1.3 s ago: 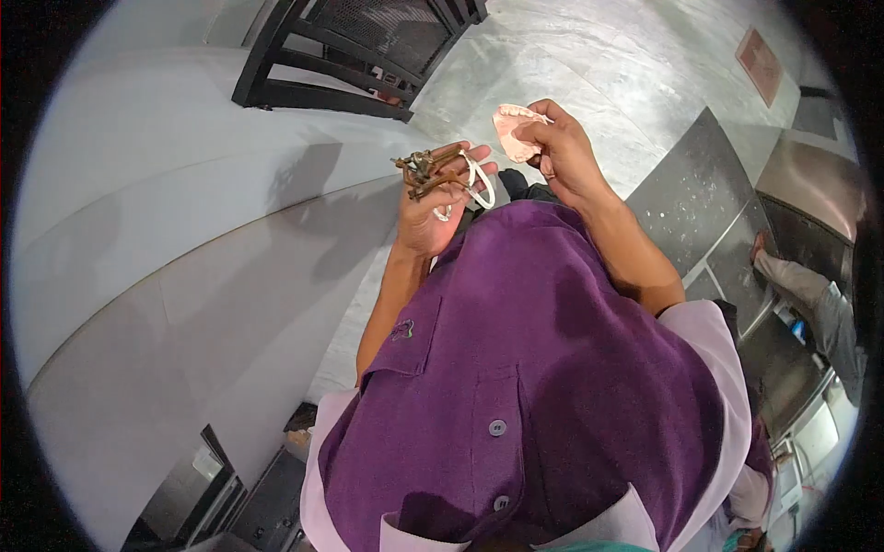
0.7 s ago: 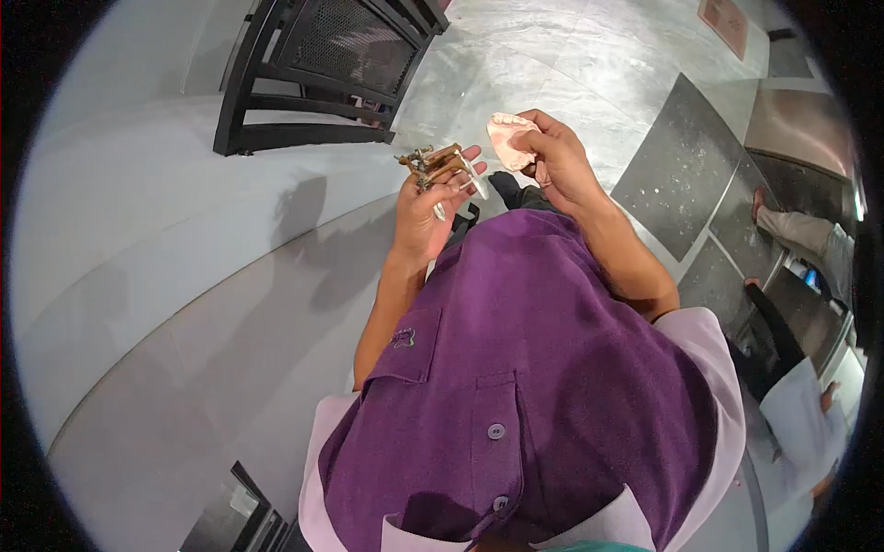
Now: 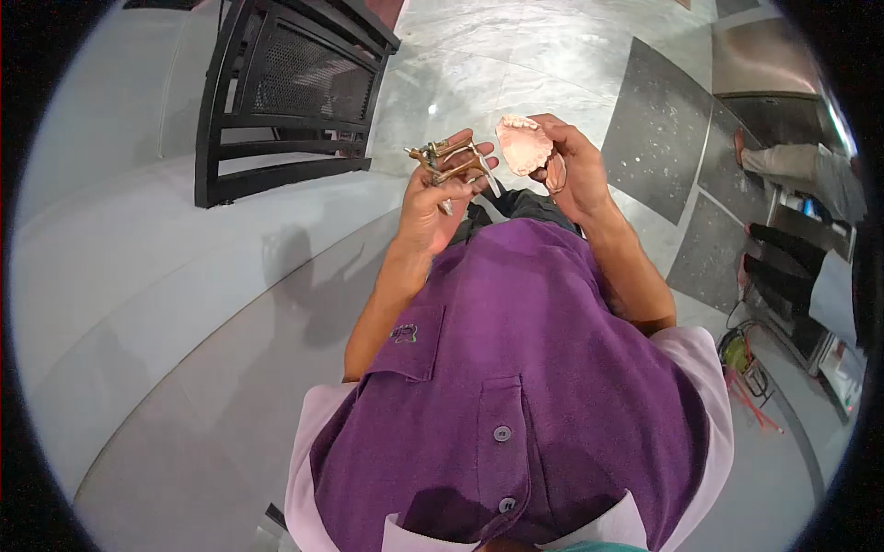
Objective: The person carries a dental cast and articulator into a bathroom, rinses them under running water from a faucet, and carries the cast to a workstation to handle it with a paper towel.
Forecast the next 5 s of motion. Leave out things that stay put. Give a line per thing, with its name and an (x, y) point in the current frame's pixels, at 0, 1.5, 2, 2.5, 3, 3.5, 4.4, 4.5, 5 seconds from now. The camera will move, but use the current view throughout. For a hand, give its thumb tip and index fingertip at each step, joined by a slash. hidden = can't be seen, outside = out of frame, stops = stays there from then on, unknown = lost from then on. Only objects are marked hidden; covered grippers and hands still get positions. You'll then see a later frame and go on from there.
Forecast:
brass dental articulator: (450, 163) (446, 181) (447, 160) (459, 95) outside hidden hidden hidden hidden
pink dental casts: (524, 145) (530, 154) (525, 158) (531, 101) outside hidden hidden hidden hidden
left hand: (467, 184)/(469, 135) (423, 190)/(464, 162) (435, 165)/(467, 145) (458, 98)/(473, 84) outside unknown
right hand: (551, 125)/(522, 122) (555, 136)/(532, 131) (533, 137)/(524, 142) (524, 84)/(531, 85) outside unknown

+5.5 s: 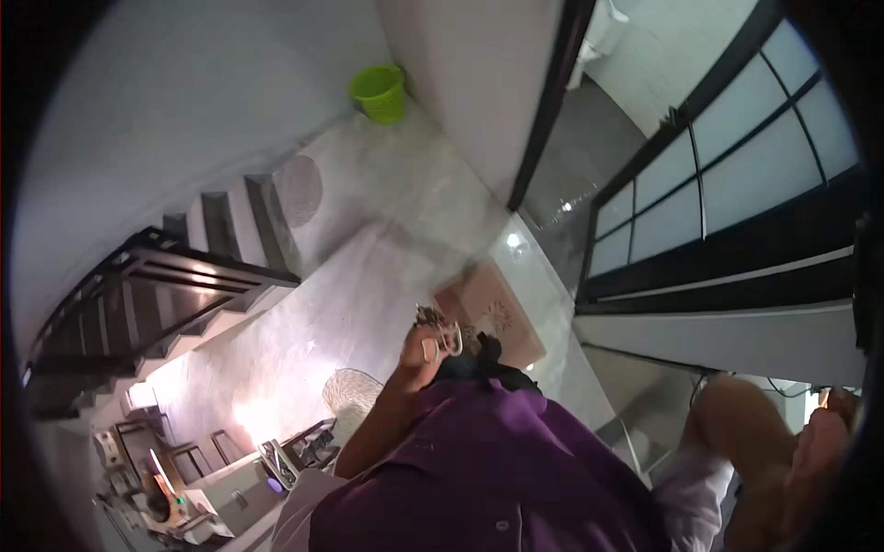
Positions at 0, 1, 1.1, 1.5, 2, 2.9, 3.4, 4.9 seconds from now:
brass dental articulator: (439, 331) (533, 100) (530, 96) (533, 111) (549, 142) (572, 134) (588, 91) (579, 91)
pink dental casts: (820, 448) (685, 121) (686, 128) (680, 147) (685, 177) (688, 205) (678, 200) (721, 134)
black-framed frosted glass door: (704, 186) (733, 172) (733, 186) (719, 216) (710, 256) (673, 159) stops
left hand: (434, 333)/(441, 329) (532, 97)/(530, 94) (527, 91)/(525, 89) (531, 110)/(532, 108) (556, 144)/(551, 141) (576, 136)/(575, 131) (590, 94)/(592, 92) (582, 91)/(580, 93)

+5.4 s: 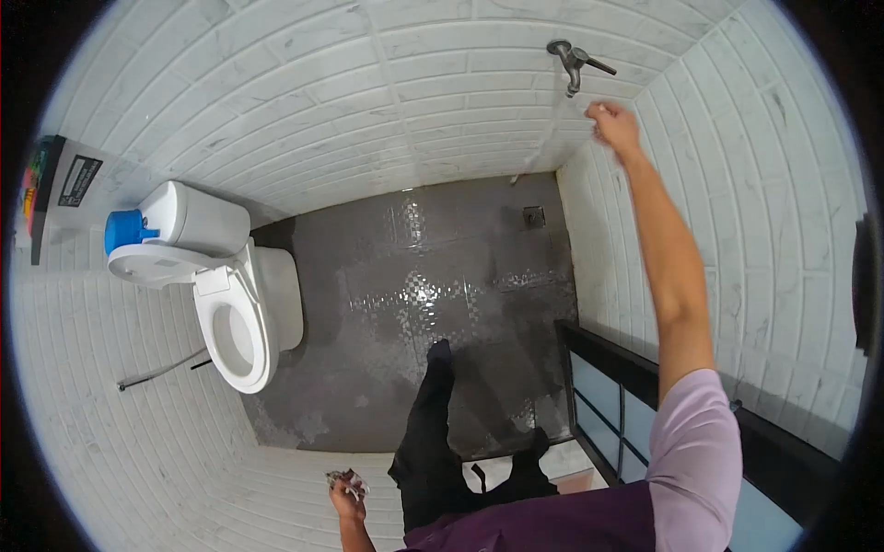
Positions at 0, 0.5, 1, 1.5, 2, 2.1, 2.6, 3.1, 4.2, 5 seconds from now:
brass dental articulator: (348, 483) (331, 481) (339, 478) (405, 313) (550, 98) (560, 105) (498, 128) (543, 120) (362, 501) outside
pink dental casts: (597, 112) (550, 127) (554, 112) (578, 118) (613, 70) (611, 71) (549, 107) (593, 108) (674, 472) outside
left hand: (345, 481)/(346, 473) (329, 478)/(328, 472) (337, 474)/(337, 468) (394, 298)/(407, 296) (569, 101)/(567, 104) (569, 108)/(563, 110) (501, 116)/(504, 122) (551, 105)/(558, 109) (365, 504)/(362, 491) outside
right hand: (586, 112)/(590, 114) (559, 110)/(551, 109) (566, 95)/(556, 95) (581, 95)/(577, 101) (598, 74)/(611, 61) (600, 69)/(613, 58) (561, 90)/(552, 93) (574, 102)/(599, 94) (683, 467)/(673, 461) outside

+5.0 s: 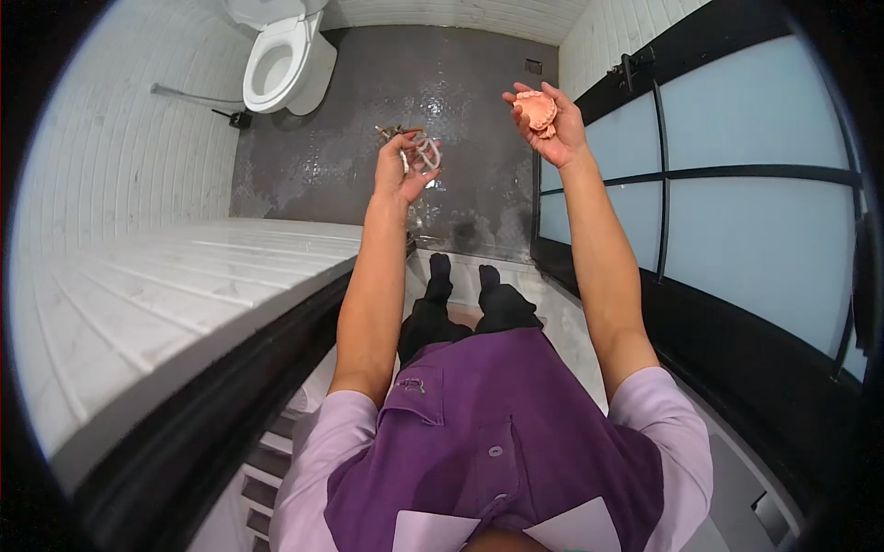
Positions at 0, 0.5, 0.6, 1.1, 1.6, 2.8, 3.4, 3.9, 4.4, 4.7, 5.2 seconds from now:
brass dental articulator: (412, 148) (438, 199) (435, 209) (424, 262) (446, 261) (301, 452) (466, 459) (498, 480) (475, 508) (493, 517) (579, 500)
pink dental casts: (536, 112) (569, 151) (582, 149) (615, 91) (579, 109) (500, 413) (533, 485) (540, 512) (496, 524) (511, 532) (592, 514)
black-framed frosted glass door: (670, 179) (670, 179) (670, 179) (680, 167) (669, 173) (570, 341) stops
left hand: (412, 142)/(419, 132) (449, 200)/(441, 188) (447, 214)/(427, 199) (436, 269)/(426, 254) (459, 273)/(452, 251) (312, 460)/(294, 433) (458, 463)/(475, 444) (496, 490)/(505, 465) (471, 497)/(482, 479) (493, 507)/(506, 487) (578, 497)/(580, 468)
right hand: (543, 87)/(520, 88) (559, 131)/(563, 136) (572, 135)/(576, 137) (602, 70)/(607, 74) (562, 96)/(562, 92) (486, 429)/(487, 409) (520, 497)/(515, 484) (537, 521)/(523, 509) (489, 532)/(481, 525) (507, 538)/(500, 531) (586, 519)/(584, 511)

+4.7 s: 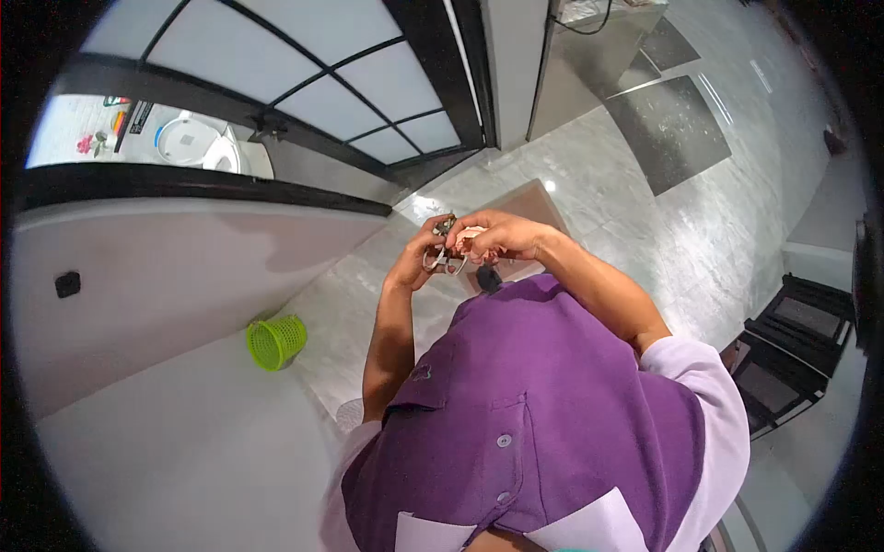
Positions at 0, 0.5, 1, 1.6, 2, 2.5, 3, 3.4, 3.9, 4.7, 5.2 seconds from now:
brass dental articulator: (443, 246) (566, 178) (588, 212) (616, 247) (665, 228) (728, 171) (723, 79) (701, 33) outside outside hidden
pink dental casts: (471, 240) (595, 172) (612, 201) (642, 241) (690, 224) (742, 169) (736, 81) (711, 34) outside outside hidden
left hand: (440, 238)/(452, 218) (560, 176)/(546, 165) (474, 258)/(455, 243) outside unknown
right hand: (475, 254)/(454, 247) (596, 183)/(577, 174) (612, 213)/(592, 209) (641, 239)/(625, 236) (692, 218)/(672, 213) (746, 175)/(730, 168) (741, 86)/(727, 80) (715, 38)/(703, 34) outside outside outside

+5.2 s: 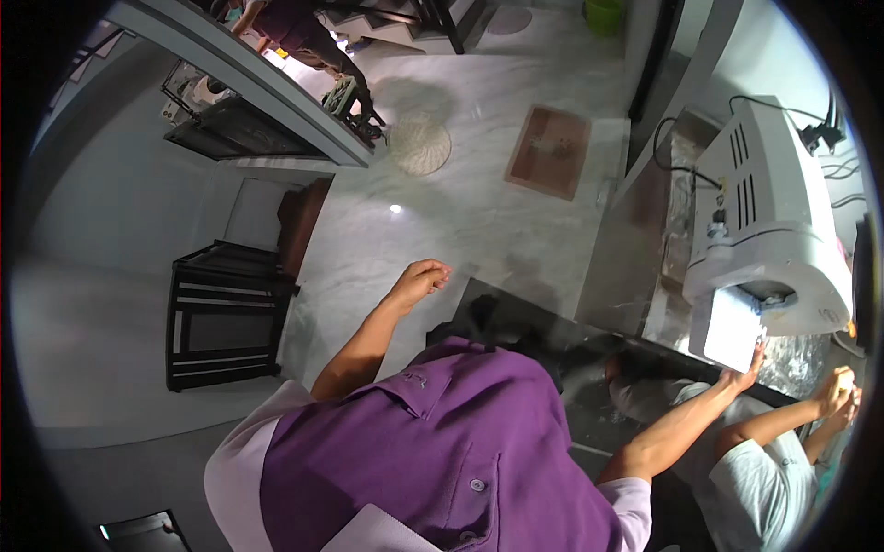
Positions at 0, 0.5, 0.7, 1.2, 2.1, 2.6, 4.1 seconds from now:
pink dental casts: hidden hidden hidden hidden (481, 374) (316, 303) (241, 440)
left hand: (444, 272)/(450, 272) (439, 291)/(445, 292) (437, 295)/(444, 295) (422, 307)/(429, 307) (355, 333)/(365, 333) (267, 382)/(278, 381) (198, 550)/(186, 545)
right hand: (758, 350)/(760, 340) (758, 351)/(760, 339) (754, 361)/(758, 349) (756, 352)/(756, 340) (506, 374)/(486, 344) (314, 287)/(310, 285) (232, 433)/(237, 437)

